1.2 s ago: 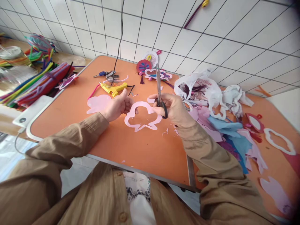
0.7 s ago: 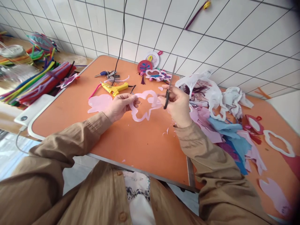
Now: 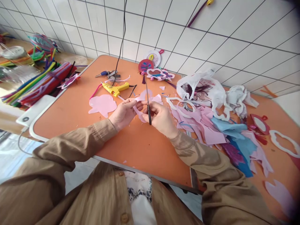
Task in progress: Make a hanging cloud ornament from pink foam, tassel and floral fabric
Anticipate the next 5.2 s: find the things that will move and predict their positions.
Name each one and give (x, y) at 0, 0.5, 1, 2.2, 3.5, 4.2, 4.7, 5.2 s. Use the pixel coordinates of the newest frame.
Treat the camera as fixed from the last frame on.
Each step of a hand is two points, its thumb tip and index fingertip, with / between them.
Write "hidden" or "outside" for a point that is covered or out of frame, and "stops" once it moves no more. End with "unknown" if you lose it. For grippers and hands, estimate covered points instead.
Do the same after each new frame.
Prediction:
pink foam cloud outline: (143, 106) (150, 111) (148, 111) (140, 104) (139, 112) (133, 100) (129, 108) (130, 110)
black-handled scissors: (149, 105) (198, 85) (156, 102) (157, 113) (146, 116) (158, 114) (155, 115) (153, 115)
left hand: (139, 100)/(134, 104) (140, 100)/(137, 103) (144, 108)/(143, 107) (134, 97)/(130, 101) (141, 104)/(135, 109) (120, 95)/(118, 94) (121, 96)/(121, 94) (123, 97)/(121, 95)
right hand: (141, 115)/(140, 106) (174, 91)/(178, 88) (142, 116)/(144, 106) (153, 121)/(151, 118) (141, 124)/(142, 122) (156, 123)/(151, 115) (155, 118)/(152, 112) (154, 117)/(157, 117)

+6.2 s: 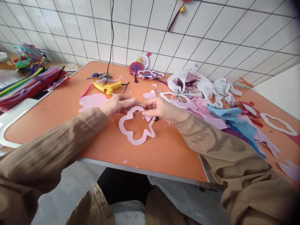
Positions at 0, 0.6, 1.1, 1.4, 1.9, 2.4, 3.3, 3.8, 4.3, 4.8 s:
pink foam cloud outline: (137, 125) (140, 118) (141, 118) (142, 118) (131, 108) (129, 104) (148, 82) (154, 86) (148, 76) (144, 70)
black-handled scissors: (156, 118) (156, 118) (156, 118) (156, 118) (147, 109) (153, 97) (171, 60) (169, 63) (186, 52) (174, 76)
left hand: (138, 99)/(136, 105) (132, 89)/(134, 107) (129, 85)/(134, 107) (137, 101)/(134, 108) (126, 95)/(124, 98) (122, 91)/(120, 95) (155, 65)/(150, 75) (158, 66)/(151, 79) (152, 62)/(147, 69) (144, 55)/(146, 58)
right hand: (139, 115)/(139, 113) (144, 113)/(143, 108) (144, 114)/(143, 108) (143, 104)/(144, 105) (153, 115)/(153, 114) unknown

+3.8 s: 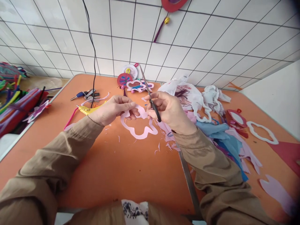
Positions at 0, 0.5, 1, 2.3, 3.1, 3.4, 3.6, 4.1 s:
pink foam cloud outline: (139, 122) (131, 111) (127, 105) (129, 107) (143, 112) (143, 111) (139, 101) (130, 90)
black-handled scissors: (152, 101) (166, 98) (156, 117) (168, 94) (170, 86) (172, 82) (169, 100) (153, 110)
left hand: (140, 103)/(136, 112) (134, 96)/(130, 104) (126, 88)/(127, 95) (130, 92)/(130, 100) (139, 99)/(139, 109) (140, 105)/(137, 108) (135, 98)/(133, 101) (128, 88)/(125, 94)
right hand: (147, 114)/(146, 101) (160, 115)/(155, 102) (158, 127)/(145, 122) (157, 109)/(157, 97) (152, 102)/(157, 93) (156, 97)/(161, 86) (154, 113)/(152, 99) (148, 120)/(143, 113)

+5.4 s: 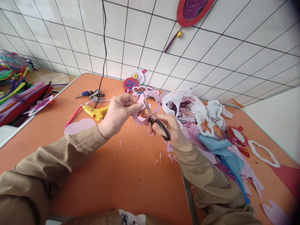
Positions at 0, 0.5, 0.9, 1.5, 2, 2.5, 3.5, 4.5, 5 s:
pink foam cloud outline: (143, 108) (144, 106) (144, 109) (146, 112) (146, 115) (146, 115) (144, 113) (144, 114) (144, 115)
black-handled scissors: (153, 117) (158, 112) (153, 118) (153, 119) (153, 122) stops
left hand: (147, 103)/(140, 106) (145, 100)/(137, 103) (147, 103)/(139, 108) (149, 105)/(143, 113) (152, 112)/(141, 118) (148, 113)/(140, 118) (150, 106)/(143, 114) (151, 110)/(140, 114) (153, 110)/(140, 115)
right hand: (149, 123)/(140, 121) (156, 119)/(148, 116) (149, 125)/(142, 121) (149, 126)/(142, 123) (152, 128)/(150, 130) (149, 128)/(148, 130) (151, 128)/(143, 124) (151, 129)/(143, 123) (147, 129)/(141, 123)

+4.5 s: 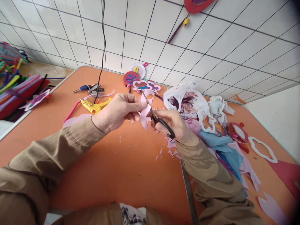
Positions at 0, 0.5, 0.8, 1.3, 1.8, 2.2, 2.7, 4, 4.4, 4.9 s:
left hand: (153, 105)/(142, 109) (155, 105)/(141, 110) (155, 105)/(142, 110) (153, 99)/(142, 105) (147, 99)/(141, 105) (149, 98)/(141, 105) stops
right hand: (153, 125)/(144, 119) (149, 125)/(142, 119) (149, 124)/(144, 120) (150, 124)/(147, 124) (149, 123)/(148, 124) (150, 124)/(149, 125) (150, 122)/(144, 122) (148, 125)/(144, 122) (148, 124)/(146, 124) (147, 126)/(147, 124)

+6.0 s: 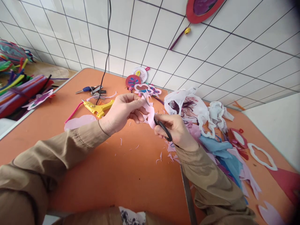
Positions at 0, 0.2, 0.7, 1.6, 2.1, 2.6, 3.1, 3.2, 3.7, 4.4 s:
pink foam cloud outline: (149, 111) (149, 111) (149, 111) (149, 111) (148, 112) (148, 112) (149, 106) (149, 106) (149, 105) (156, 115)
black-handled scissors: (157, 121) (157, 121) (157, 121) (158, 122) (156, 120) (156, 121) (166, 117) (169, 116) (186, 120) (173, 107)
left hand: (150, 101)/(142, 108) (147, 101)/(141, 107) (148, 102)/(141, 107) (149, 102)/(142, 107) (150, 104)/(143, 108) (151, 101)/(142, 107) (147, 98)/(139, 103) (148, 98)/(140, 104) (149, 99)/(142, 104) (159, 122)/(152, 125)
right hand: (149, 128)/(150, 126) (149, 129)/(152, 127) (149, 129)/(154, 128) (148, 130)/(154, 129) (149, 128)/(146, 122) (149, 130)/(149, 124) (158, 126)/(156, 120) (163, 123)/(159, 119) (175, 126)/(170, 106) (153, 118)/(155, 101)

